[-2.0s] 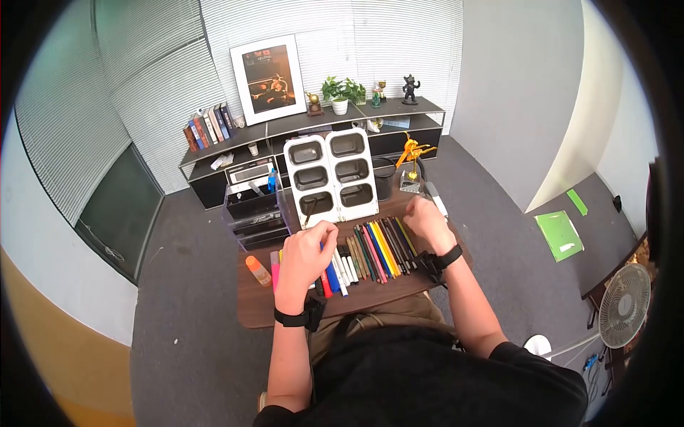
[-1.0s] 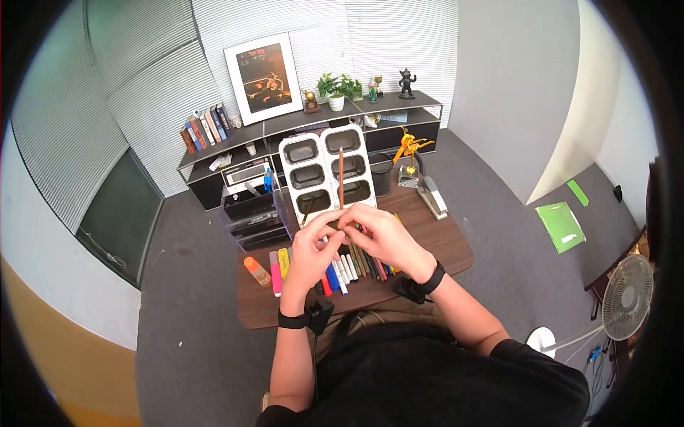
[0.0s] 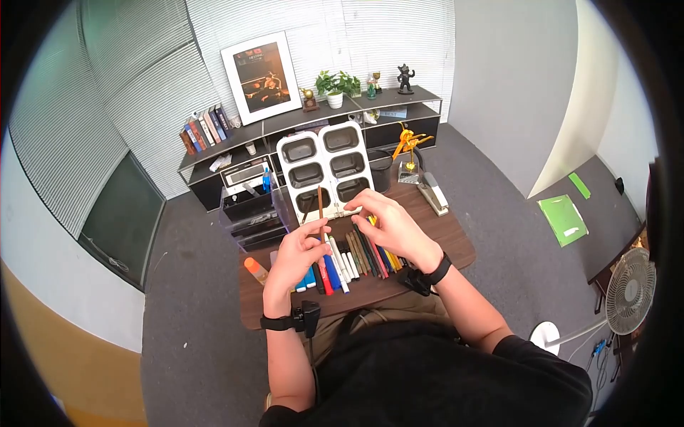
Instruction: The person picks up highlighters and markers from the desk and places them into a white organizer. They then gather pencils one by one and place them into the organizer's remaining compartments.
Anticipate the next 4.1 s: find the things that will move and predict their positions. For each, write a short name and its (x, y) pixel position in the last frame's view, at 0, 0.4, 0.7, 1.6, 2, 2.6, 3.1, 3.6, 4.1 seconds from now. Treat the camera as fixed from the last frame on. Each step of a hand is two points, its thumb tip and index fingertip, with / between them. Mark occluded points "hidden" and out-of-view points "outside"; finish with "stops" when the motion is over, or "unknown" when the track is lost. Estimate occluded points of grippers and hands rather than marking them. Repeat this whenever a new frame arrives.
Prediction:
reddish-brown pencil: (321, 213) (319, 216) (311, 209) (313, 207) (315, 206) (310, 207) stops
olive-green pencil: (411, 236) (411, 236) (411, 236) (411, 236) (411, 236) (411, 236) (411, 236) (408, 222) (351, 229)
left hand: (329, 248)/(326, 220) (323, 233)/(323, 219) (313, 224)/(306, 208) (322, 238)/(312, 217) (321, 234)/(314, 217) (313, 231)/(309, 216) (321, 233)/(310, 214) (326, 226)/(320, 206) (346, 228)/(340, 214)
right hand: (356, 221)/(351, 210) (355, 222)/(351, 210) (356, 221)/(351, 209) (396, 218)/(402, 212) (391, 220)/(397, 211) (389, 219)/(394, 211) (397, 220)/(402, 213) (409, 221)/(413, 218) (363, 233)/(362, 222)

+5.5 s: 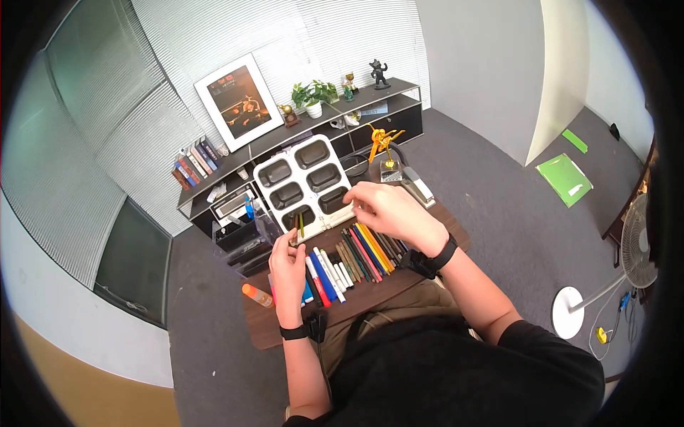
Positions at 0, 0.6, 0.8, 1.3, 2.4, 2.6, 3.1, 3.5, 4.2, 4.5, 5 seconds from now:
dark purple pencil: hidden (389, 216) (384, 206) (329, 236) (298, 227) (297, 224) (298, 226) (293, 222) hidden hidden hidden
left hand: (302, 248)/(294, 232) (330, 250)/(328, 246) (330, 250)/(328, 247) (328, 244)/(314, 224) (301, 245)/(298, 240) (302, 244)/(294, 230) (307, 246)/(299, 227) (318, 261)/(315, 238) (319, 262)/(309, 233) (317, 262)/(306, 234) (309, 261)/(312, 245)
right hand: (357, 212)/(354, 203) (395, 219)/(398, 217) (388, 217)/(394, 210) (342, 240)/(333, 230) (345, 218)/(337, 202) (345, 220)/(337, 204) (350, 215)/(342, 200) (351, 214)/(343, 199) (350, 214)/(342, 198) (351, 212)/(344, 197) (390, 225)/(383, 217)

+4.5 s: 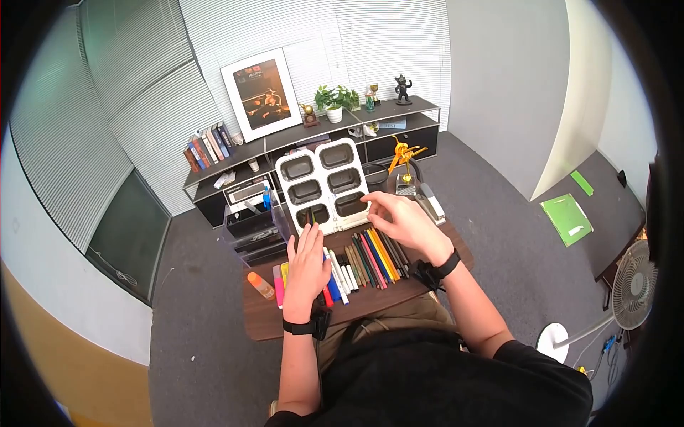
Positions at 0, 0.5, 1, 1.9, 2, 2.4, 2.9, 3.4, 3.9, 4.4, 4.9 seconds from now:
dark gray pencil: hidden (398, 246) (396, 245) (383, 204) (377, 209) (342, 239) (313, 224) (311, 223) (310, 221) hidden hidden
left hand: (326, 261)/(319, 232) (317, 259)/(324, 243) (318, 257)/(326, 240) (317, 244)/(315, 228) (324, 242)/(320, 224) (340, 246)/(337, 234) (314, 239)/(309, 234) (321, 242)/(316, 235) (331, 248)/(321, 223) (325, 243)/(314, 223) (315, 236)/(311, 226)
right hand: (371, 217)/(366, 201) (401, 235)/(395, 227) (396, 236)/(390, 225) (387, 218)/(392, 212) (378, 214)/(380, 206) (350, 244)/(346, 235) (361, 223)/(357, 209) (359, 226)/(354, 215) (359, 227)/(352, 215) (368, 221)/(360, 212) (399, 235)/(403, 230)

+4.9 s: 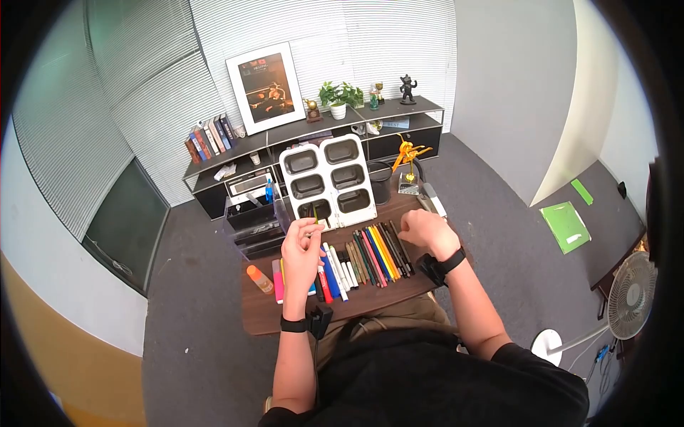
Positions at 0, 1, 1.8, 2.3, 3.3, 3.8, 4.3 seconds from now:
dark olive pencil: (401, 246) (398, 211) (340, 228) (316, 231) (306, 220) hidden hidden
black pencil: hidden (396, 247) (396, 247) (396, 247) (396, 247) (400, 246) (389, 209)
left hand: (317, 231)/(314, 221) (328, 244)/(328, 225) (337, 239)/(332, 231) (300, 229)/(297, 224) (308, 236)/(305, 237) stops
right hand: (401, 234)/(405, 229) (394, 199)/(402, 193) (347, 232)/(346, 223) (335, 229)/(332, 222) (399, 236)/(406, 231) (397, 235)/(406, 228) (390, 219)/(395, 210)

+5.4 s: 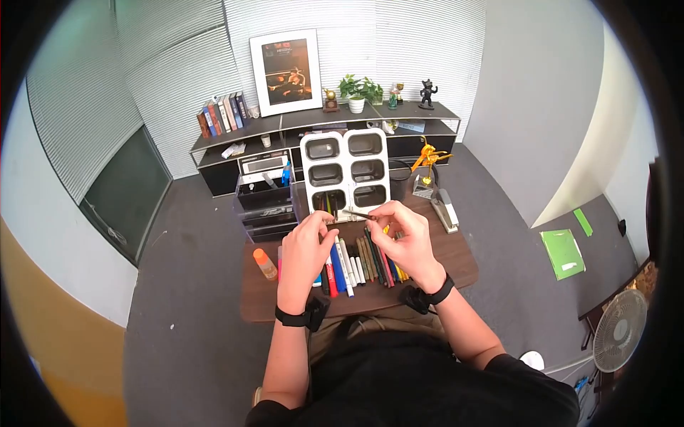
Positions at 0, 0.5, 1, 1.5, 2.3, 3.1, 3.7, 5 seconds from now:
black pencil: (360, 215) (337, 210) (335, 209) (336, 208) hidden hidden hidden hidden
black pencil with white band: (405, 251) (405, 251) (405, 251) (405, 251) (411, 224) (369, 221) (352, 210) (339, 209)
left hand: (335, 232)/(329, 222) (320, 233)/(311, 220) (328, 233)/(320, 218) (321, 230)/(315, 216) (317, 228)/(312, 217) (347, 239)/(346, 228) (312, 217)/(309, 210) (320, 221)/(318, 215)
right hand: (369, 225)/(370, 217) (347, 218)/(347, 211) (346, 219)/(342, 209) (406, 229)/(413, 228) (412, 229)/(417, 224) (375, 223)/(377, 212) (365, 225)/(366, 216) (404, 243)/(412, 240)

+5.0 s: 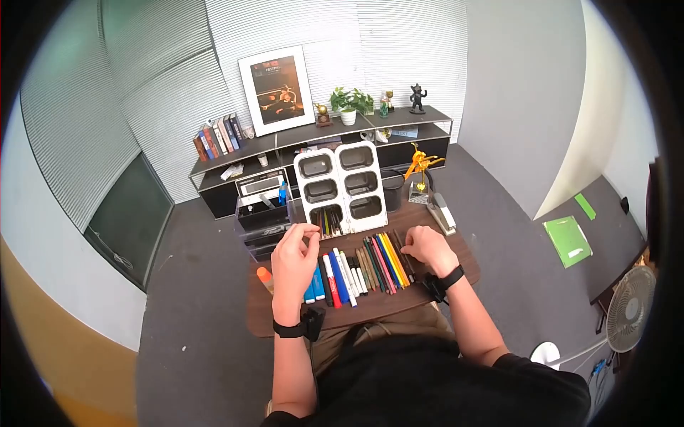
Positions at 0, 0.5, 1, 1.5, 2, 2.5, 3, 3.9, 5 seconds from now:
dark brown pencil: (404, 254) (404, 253) (374, 228) (355, 245) (319, 229) (315, 224) (316, 222) hidden hidden
tan wooden pencil: (400, 258) (400, 258) (400, 258) (400, 258) (400, 258) (400, 258) (400, 258) (367, 232) (347, 242)
left hand: (316, 236)/(315, 231) (319, 236)/(317, 232) (338, 242)/(335, 230) (342, 252)/(342, 245) (315, 234)/(311, 232) (312, 240)/(309, 229) (313, 244)/(307, 229) (340, 239)/(335, 233) (349, 251)/(351, 245)
right hand: (403, 250)/(411, 246) (403, 247)/(404, 239) (380, 239)/(378, 227) (368, 253)/(358, 242) (380, 234)/(375, 214) (378, 238)/(372, 220) (397, 236)/(398, 227) (387, 247)/(387, 239) (357, 258)/(358, 249)

